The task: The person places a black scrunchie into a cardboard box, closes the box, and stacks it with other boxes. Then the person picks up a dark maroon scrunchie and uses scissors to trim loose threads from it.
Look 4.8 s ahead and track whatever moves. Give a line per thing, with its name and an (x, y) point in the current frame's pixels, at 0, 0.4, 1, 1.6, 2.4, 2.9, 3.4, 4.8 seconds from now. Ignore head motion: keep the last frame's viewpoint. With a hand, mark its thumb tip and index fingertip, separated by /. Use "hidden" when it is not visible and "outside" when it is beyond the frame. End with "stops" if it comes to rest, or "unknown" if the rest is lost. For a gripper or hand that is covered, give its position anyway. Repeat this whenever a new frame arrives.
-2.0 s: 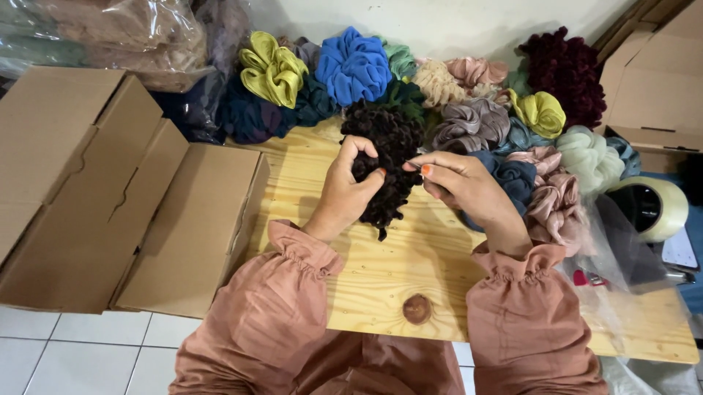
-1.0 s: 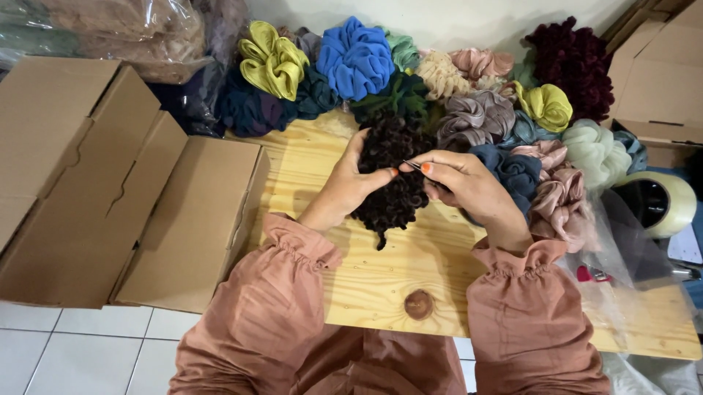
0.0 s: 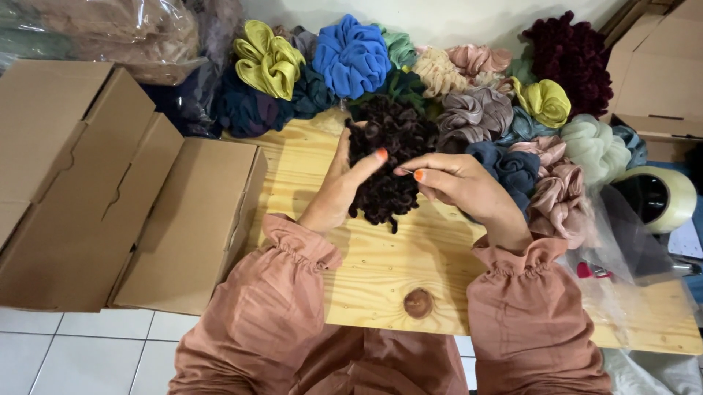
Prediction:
small thread scissors: (410, 171) (415, 166) (415, 166) (410, 167) (412, 165) (414, 166) (420, 168) (423, 160)
left hand: (375, 166)/(361, 136) (383, 168)/(370, 120) (387, 165)/(374, 123) (385, 164)/(378, 145) (387, 162)/(374, 151) (381, 164)/(373, 117) (379, 157)/(377, 159) (386, 171)/(381, 158)
right hand: (419, 171)/(399, 166) (423, 169)/(402, 163) (424, 169)/(402, 165) (417, 168)/(401, 164) (422, 166)/(402, 163) (424, 165)/(405, 163) (429, 167)/(409, 163) (431, 162)/(412, 160)

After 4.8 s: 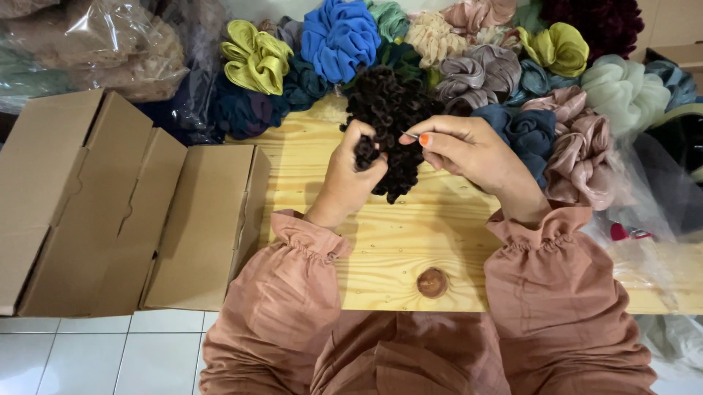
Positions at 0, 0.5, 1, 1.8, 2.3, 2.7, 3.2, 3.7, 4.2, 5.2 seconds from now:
small thread scissors: (414, 136) (417, 132) (410, 136) (401, 147) (402, 143) (404, 142) (407, 142) (405, 149) (406, 146) (402, 155)
left hand: (384, 153)/(376, 140) (386, 154)/(386, 122) (386, 141)/(374, 134) (386, 147)/(373, 126) (382, 147)/(371, 133) (383, 146)/(370, 132) (380, 145)/(364, 123) (362, 132)/(350, 118) (396, 160)/(366, 118) (388, 155)/(364, 115)
right hand: (423, 138)/(404, 138) (427, 135)/(405, 134) (419, 140)/(401, 141) (410, 149)/(392, 147) (412, 145)/(393, 144) (414, 144)/(397, 138) (414, 146)/(396, 139) (413, 154)/(393, 151) (414, 148)/(399, 142) (412, 157)/(394, 154)

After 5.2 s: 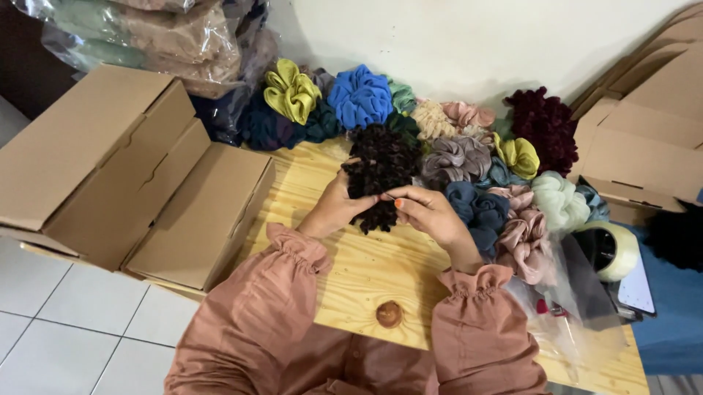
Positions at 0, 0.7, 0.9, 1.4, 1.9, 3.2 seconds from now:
dark maroon ruffled scrunchie: (379, 176) (378, 192) (381, 192) (386, 184) (379, 191) (388, 191)
small thread scissors: (391, 197) (400, 191) (419, 194) (405, 172) (400, 175) (405, 178)
left hand: (379, 195)/(368, 159) (377, 189)/(367, 158) (385, 202)/(369, 155) (392, 183)/(377, 131) (392, 191)/(380, 126) (388, 190)/(376, 152)
right hand: (399, 201)/(385, 195) (408, 195)/(394, 190) (420, 188)/(406, 180) (416, 175)/(401, 168) (409, 178)/(394, 174) (414, 182)/(400, 178)

